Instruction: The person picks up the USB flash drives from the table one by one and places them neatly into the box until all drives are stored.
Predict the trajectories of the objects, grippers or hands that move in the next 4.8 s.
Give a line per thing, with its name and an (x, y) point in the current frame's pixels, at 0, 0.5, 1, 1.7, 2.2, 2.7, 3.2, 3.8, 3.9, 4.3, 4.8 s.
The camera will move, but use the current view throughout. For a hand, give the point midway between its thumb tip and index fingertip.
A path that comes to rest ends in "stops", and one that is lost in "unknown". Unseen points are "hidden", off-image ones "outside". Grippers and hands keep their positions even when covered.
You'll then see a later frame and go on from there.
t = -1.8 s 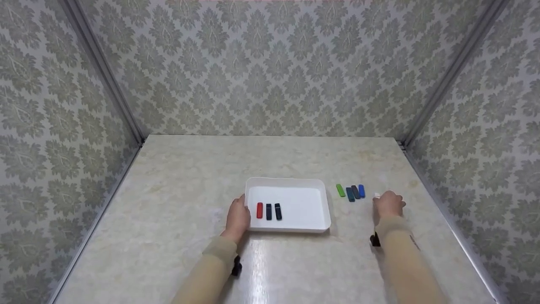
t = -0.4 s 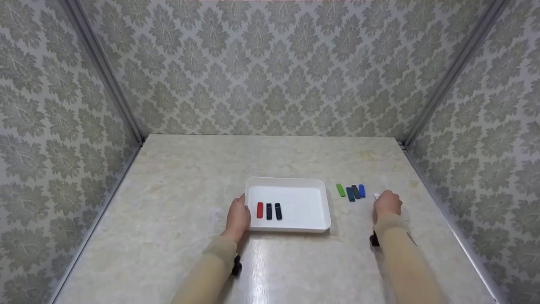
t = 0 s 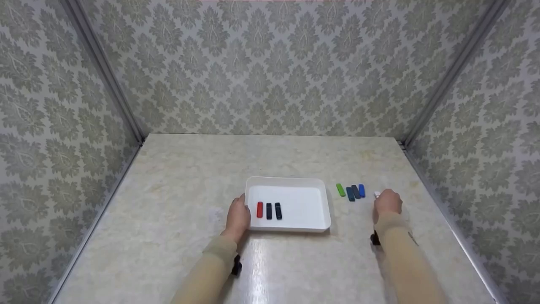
white USB flash drive: (378, 195) (372, 187) (357, 182) (322, 187) (299, 200) (287, 207) (284, 209) stops
right hand: (376, 198) (368, 191) (353, 187) (319, 190) (296, 201) (284, 210) (282, 209) (281, 209) (281, 209) (282, 208) (285, 205)

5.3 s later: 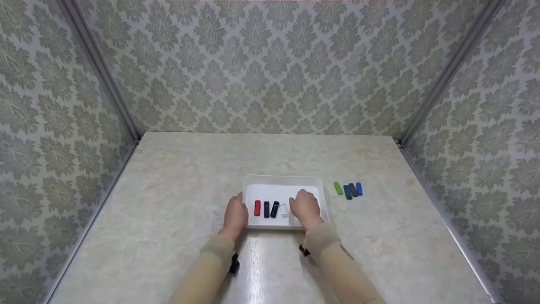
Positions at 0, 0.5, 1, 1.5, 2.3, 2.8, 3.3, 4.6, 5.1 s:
bright blue USB flash drive: (359, 189) (359, 189) (359, 189) (359, 189) (359, 189) (359, 189) (360, 187) (360, 186) (356, 175)
right hand: (290, 199) (310, 190) (326, 183) (345, 179) (366, 188) (357, 189) (357, 189) (356, 187) (351, 177)

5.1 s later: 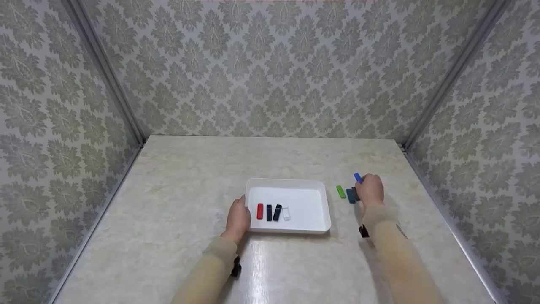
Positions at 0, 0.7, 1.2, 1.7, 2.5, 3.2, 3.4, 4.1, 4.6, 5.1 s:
bright blue USB flash drive: (359, 179) (331, 180) (312, 193) (298, 205) (293, 209) stops
right hand: (354, 181) (327, 181) (308, 194) (294, 207) (290, 212) (288, 211) (288, 211) (289, 211) (290, 209) (296, 205)

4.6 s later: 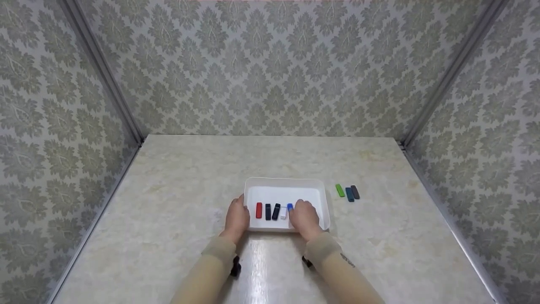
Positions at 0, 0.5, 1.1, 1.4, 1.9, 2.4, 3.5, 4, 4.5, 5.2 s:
right hand: (289, 208) (295, 204) (316, 192) (330, 185) (349, 178) (352, 182) stops

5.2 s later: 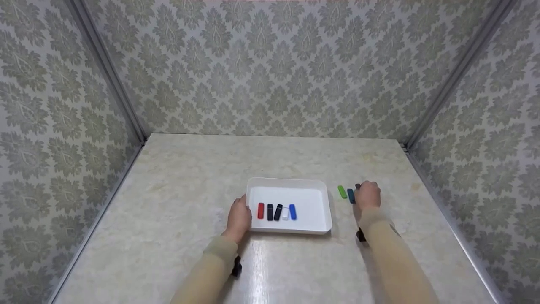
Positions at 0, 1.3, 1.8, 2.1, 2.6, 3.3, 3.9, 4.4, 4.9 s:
dark gray USB flash drive: (359, 187) (318, 192) (308, 200) (303, 204) (299, 207) stops
right hand: (353, 187) (313, 191) (302, 200) (298, 204) (295, 208) stops

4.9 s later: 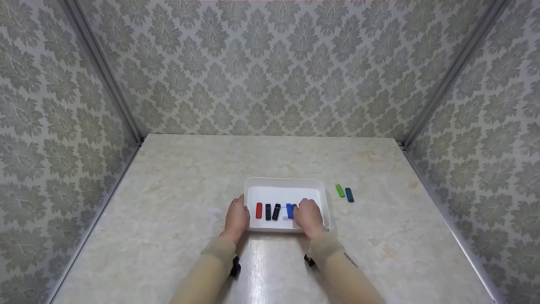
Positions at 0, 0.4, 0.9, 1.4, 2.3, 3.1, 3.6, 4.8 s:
right hand: (293, 207) (297, 201) (308, 193) (323, 182) (346, 183) (346, 191) stops

